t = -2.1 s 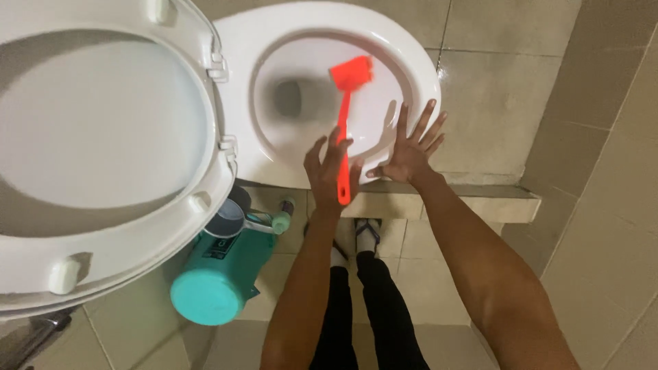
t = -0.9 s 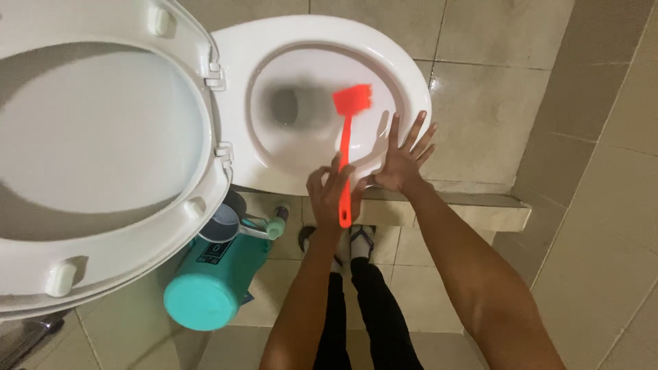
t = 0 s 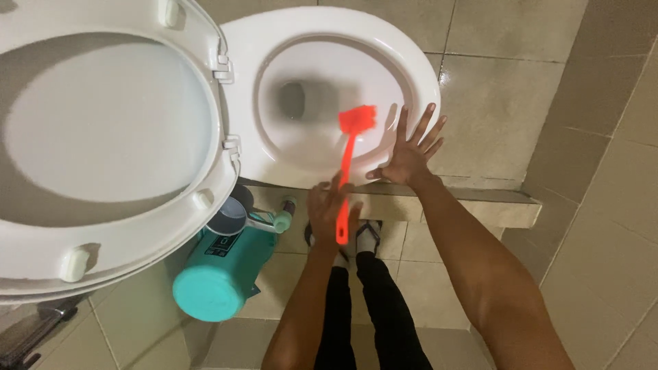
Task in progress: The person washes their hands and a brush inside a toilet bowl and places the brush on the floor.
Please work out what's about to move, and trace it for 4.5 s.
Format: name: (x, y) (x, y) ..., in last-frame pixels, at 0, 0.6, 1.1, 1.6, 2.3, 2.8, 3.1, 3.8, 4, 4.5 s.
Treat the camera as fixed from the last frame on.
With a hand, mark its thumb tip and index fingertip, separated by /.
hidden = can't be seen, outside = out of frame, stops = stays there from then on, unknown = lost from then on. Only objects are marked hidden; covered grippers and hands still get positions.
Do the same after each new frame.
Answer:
orange toilet brush: (347, 158) (364, 158) (360, 123) (347, 158) (317, 190) (344, 144) (347, 146) (328, 148) (329, 162) (335, 110)
left hand: (361, 201)/(349, 184) (375, 202)/(365, 184) (373, 168)/(364, 150) (362, 191)/(349, 175) (328, 216)/(321, 204) (358, 179)/(349, 161) (358, 181)/(349, 165) (344, 184)/(333, 168) (345, 200)/(334, 184) (358, 145)/(344, 128)
right hand: (368, 177)/(408, 105) (367, 176)/(407, 105) (373, 173)/(405, 105) (363, 179)/(406, 110) (350, 181)/(407, 121) (358, 166)/(406, 124) (353, 170)/(401, 123) (345, 174)/(399, 121) (343, 175)/(399, 121) (356, 168)/(403, 121)

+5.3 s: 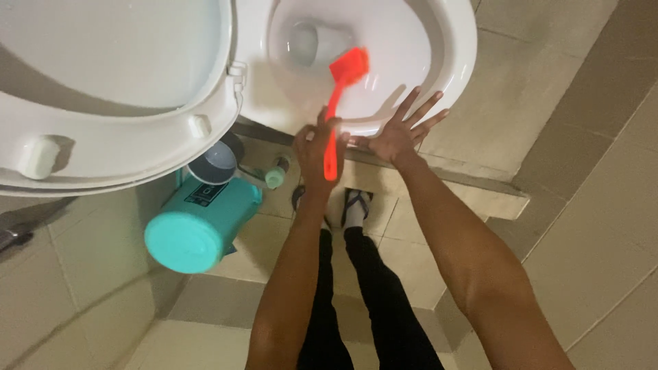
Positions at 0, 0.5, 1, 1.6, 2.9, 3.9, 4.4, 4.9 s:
orange toilet brush: (334, 102) (342, 139) (362, 139) (384, 105) (359, 142) (383, 65) (385, 95) (376, 97)
left hand: (348, 135)/(338, 119) (361, 167)/(349, 155) (374, 175)/(367, 159) (394, 150)/(386, 121) (372, 179)/(364, 157) (383, 108)/(384, 86) (386, 142)/(381, 121) (379, 142)/(373, 119)
right hand: (346, 141)/(404, 87) (345, 142)/(403, 89) (365, 156)/(394, 103) (362, 120)/(377, 97) (356, 156)/(358, 124) (363, 133)/(386, 86) (360, 129)/(419, 75) (359, 134)/(420, 83)

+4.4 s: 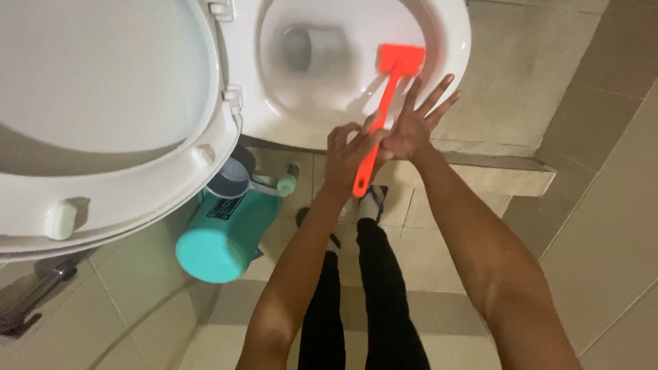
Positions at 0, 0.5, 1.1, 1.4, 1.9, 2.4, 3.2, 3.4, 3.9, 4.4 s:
orange toilet brush: (385, 105) (375, 109) (372, 71) (377, 74) (373, 68) (348, 132) (387, 101) (368, 125) (329, 131) (328, 113)
left hand: (391, 151)/(383, 132) (383, 153)/(374, 132) (386, 122)/(377, 98) (387, 126)/(380, 102) (382, 121)/(376, 95) (354, 169)/(350, 151) (392, 143)/(385, 124) (372, 166)/(365, 148) (342, 164)/(332, 149) (346, 151)/(335, 133)
right hand: (366, 135)/(421, 74) (365, 142)/(423, 81) (377, 145)/(424, 80) (366, 141)/(425, 83) (368, 145)/(426, 80) (365, 148)/(427, 77) (369, 136)/(427, 78) (365, 139)/(427, 72) (367, 145)/(431, 71) (367, 145)/(431, 76)

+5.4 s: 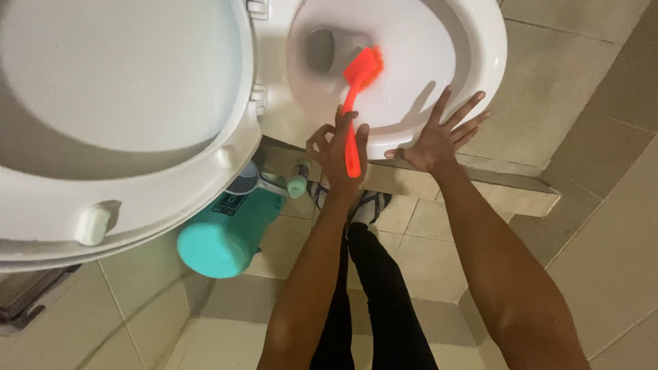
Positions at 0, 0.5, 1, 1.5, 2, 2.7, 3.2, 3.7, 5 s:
orange toilet brush: (350, 102) (362, 114) (383, 57) (399, 87) (390, 63) (423, 110) (383, 159) (392, 162) (425, 101)
left hand: (366, 125)/(355, 112) (377, 153)/(366, 135) (398, 103)/(390, 77) (398, 138)/(400, 115) (405, 107)/(397, 82) (430, 153)/(426, 132) (396, 195)/(389, 176) (400, 194)/(398, 171) (430, 149)/(430, 127)
right hand: (383, 152)/(455, 89) (382, 155)/(457, 90) (383, 155)/(454, 90) (384, 155)/(455, 88) (386, 154)/(456, 88) (399, 122)/(456, 80) (368, 159)/(381, 131) (386, 162)/(427, 112) (399, 129)/(460, 83)

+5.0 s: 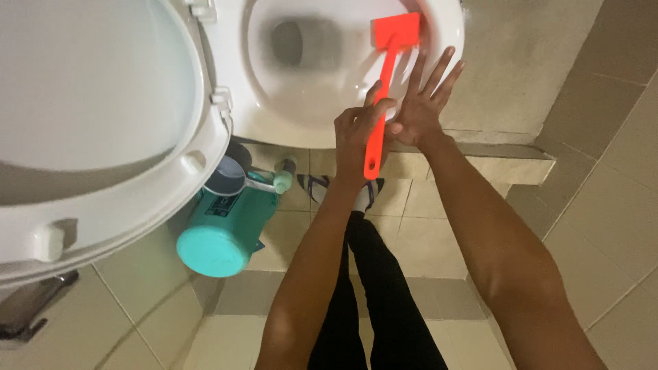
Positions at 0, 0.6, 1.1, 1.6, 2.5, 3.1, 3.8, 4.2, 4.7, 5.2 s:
orange toilet brush: (385, 79) (367, 128) (345, 90) (376, 52) (382, 111) (367, 58) (363, 54) (386, 74) (387, 78) (380, 99)
left hand: (397, 127)/(392, 105) (383, 159)/(373, 144) (364, 130)/(349, 107) (390, 99)/(387, 77) (397, 150)/(388, 132) (383, 99)/(378, 75) (381, 91)/(374, 71) (401, 118)/(392, 103) (405, 119)/(395, 103) (393, 141)/(386, 122)
right hand: (375, 111)/(429, 56) (367, 124)/(428, 52) (363, 134)/(423, 51) (367, 128)/(418, 60) (370, 123)/(428, 48) (379, 124)/(426, 54) (369, 130)/(427, 51) (388, 103)/(425, 49) (382, 113)/(428, 51) (377, 125)/(429, 50)

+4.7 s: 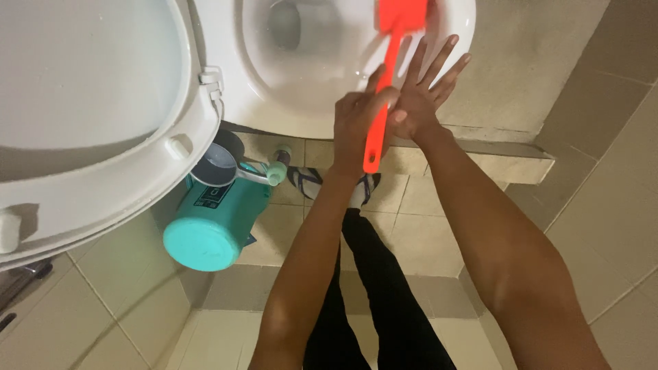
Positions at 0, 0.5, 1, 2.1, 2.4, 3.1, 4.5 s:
orange toilet brush: (388, 66) (379, 89) (338, 35) (385, 72) (379, 61) (324, 126) (322, 121)
left hand: (404, 111)/(395, 94) (391, 134)/(385, 114) (362, 70)/(352, 47) (397, 116)/(389, 100) (395, 105)/(385, 81) (343, 148)/(332, 135) (344, 148)/(331, 134)
right hand: (379, 105)/(429, 40) (373, 118)/(431, 38) (362, 124)/(430, 36) (376, 101)/(429, 39) (378, 99)/(427, 37) (356, 125)/(422, 55) (353, 125)/(419, 54)

